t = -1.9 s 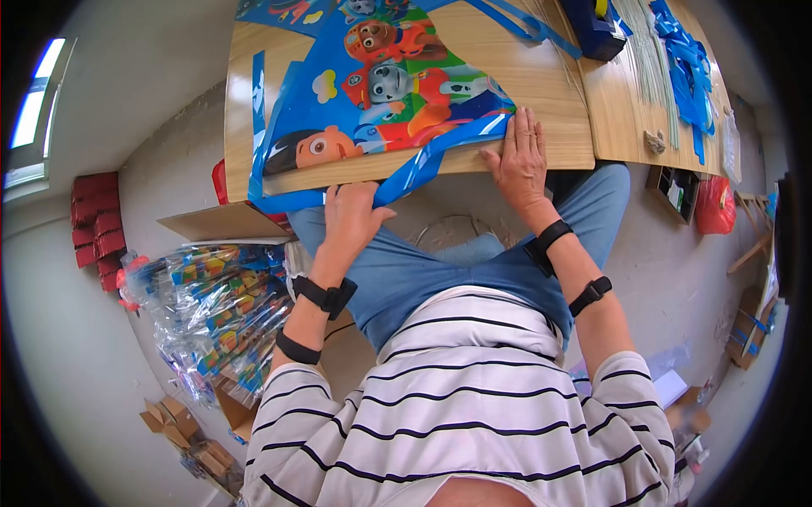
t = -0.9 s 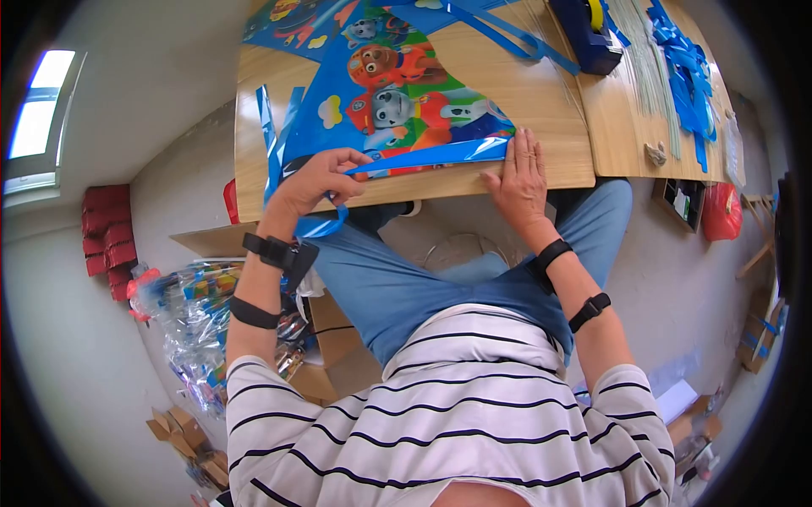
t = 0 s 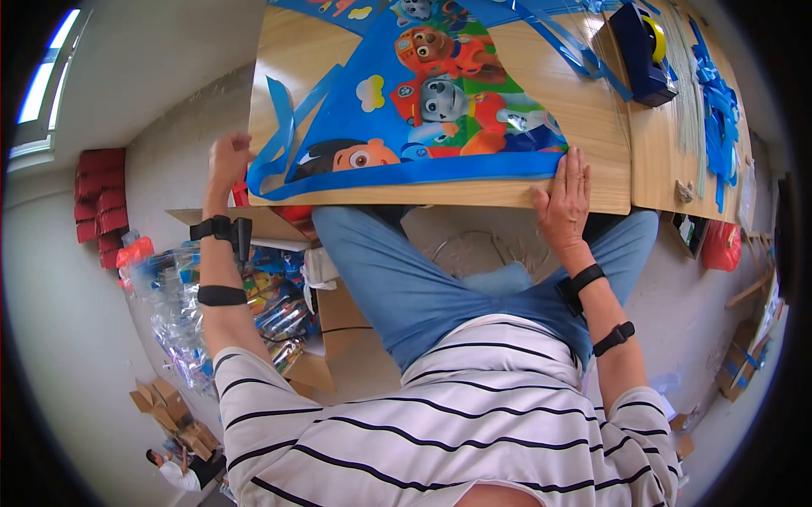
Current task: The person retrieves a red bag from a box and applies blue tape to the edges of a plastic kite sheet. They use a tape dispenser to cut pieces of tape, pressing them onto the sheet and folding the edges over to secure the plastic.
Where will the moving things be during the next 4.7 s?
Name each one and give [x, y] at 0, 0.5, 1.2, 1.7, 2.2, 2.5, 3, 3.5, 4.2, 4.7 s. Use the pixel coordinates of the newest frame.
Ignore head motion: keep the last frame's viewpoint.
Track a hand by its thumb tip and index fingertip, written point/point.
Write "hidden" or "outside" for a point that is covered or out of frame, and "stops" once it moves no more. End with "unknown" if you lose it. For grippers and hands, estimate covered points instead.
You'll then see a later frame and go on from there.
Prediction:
long blue plastic strip: [355, 177] [349, 182] [372, 170] [377, 169] [381, 169] [382, 170] [358, 168] [382, 171] [380, 171] [374, 172]
left hand: [260, 159]/[258, 143] [400, 177]/[390, 167] [398, 163]/[392, 161] [399, 163]/[386, 157] [399, 163]/[386, 158] [401, 164]/[387, 159] [409, 167]/[416, 162] [432, 194]/[431, 166] stops

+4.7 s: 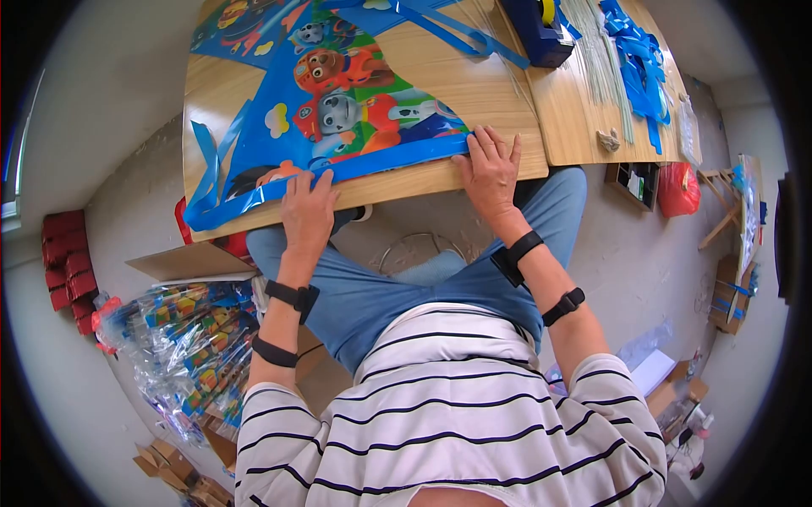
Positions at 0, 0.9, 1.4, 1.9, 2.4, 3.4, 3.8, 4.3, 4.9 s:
long blue plastic strip: [282, 189] [279, 189] [274, 189] [276, 189] [239, 205] [235, 197] [240, 195] [257, 191] [241, 197]
left hand: [335, 196]/[330, 172] [334, 198]/[329, 175] [338, 199]/[330, 177] [339, 200]/[330, 176] [299, 192]/[294, 169] [198, 209]/[192, 210] [186, 206]/[178, 206] [256, 202]/[250, 191] [294, 213]/[272, 190]
right hand: [458, 157]/[472, 137] [460, 156]/[465, 141] [462, 156]/[468, 139] [352, 216]/[344, 166] [355, 218]/[342, 166] [356, 216]/[337, 166] [356, 216]/[334, 167] unknown

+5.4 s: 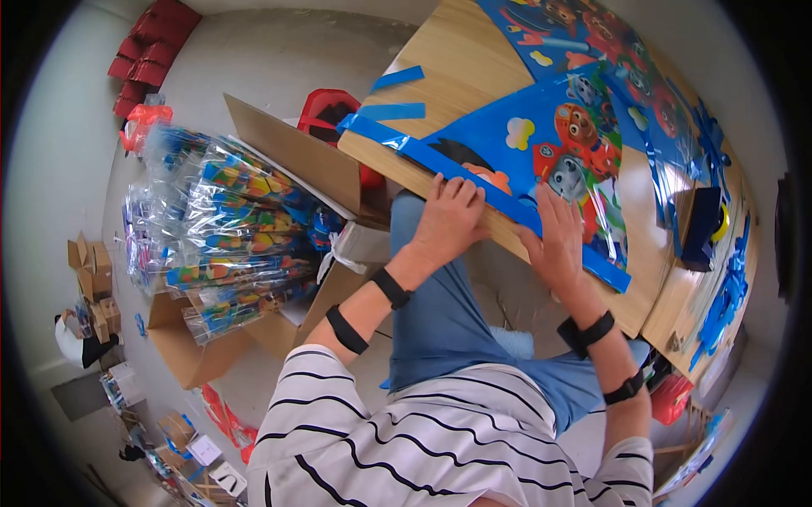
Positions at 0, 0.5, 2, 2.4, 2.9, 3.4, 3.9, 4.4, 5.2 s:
long blue plastic strip: [434, 161] [398, 142] [561, 217] [558, 232] [562, 235] [537, 225] [536, 225] [562, 235] [565, 237]
right hand: [520, 232]/[537, 190] [406, 154]/[411, 127] [662, 260]/[662, 242] [662, 267]/[662, 249] [679, 274]/[682, 274] [488, 175]/[494, 168] [491, 175]/[502, 172] [498, 192]/[498, 188] [492, 218]/[493, 190]

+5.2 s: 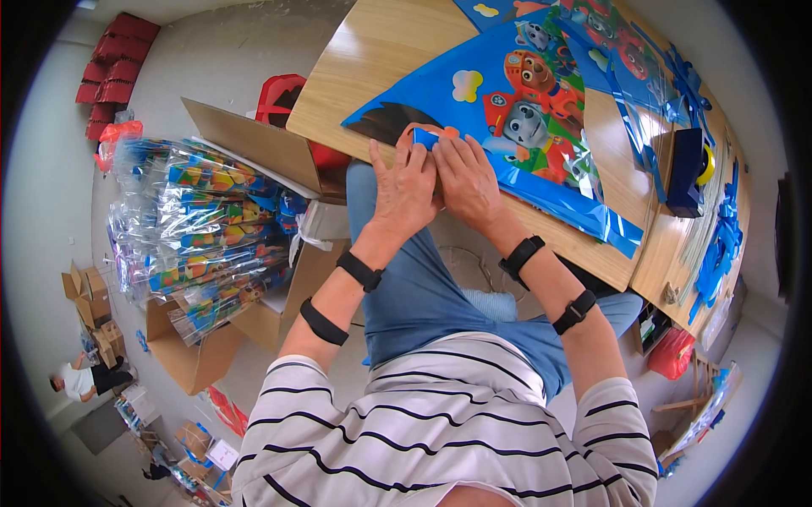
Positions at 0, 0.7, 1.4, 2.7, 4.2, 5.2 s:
long blue plastic strip: [527, 186] [531, 187] [532, 187] [545, 194] [555, 196] [560, 204]
left hand: [438, 194]/[431, 157] [418, 179]/[420, 153] [414, 136]/[409, 127] [434, 153]/[438, 145] [426, 162]/[440, 147] [435, 161]/[443, 148]
right hand: [443, 175]/[440, 146] [437, 186]/[442, 149] [437, 187]/[443, 149] [437, 186]/[443, 160] [635, 237]/[641, 229] [636, 256]/[644, 250]

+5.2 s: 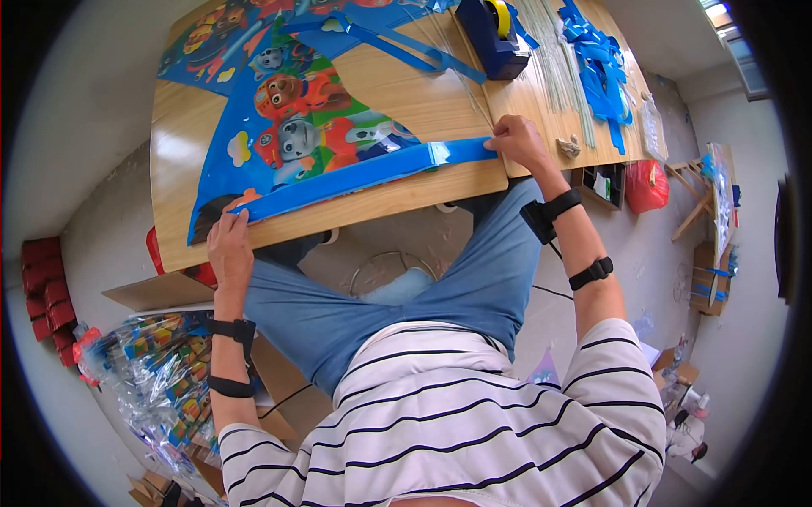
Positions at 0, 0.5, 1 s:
right hand: [490, 148]/[496, 135] [485, 151]/[492, 140] [496, 125]/[497, 118]

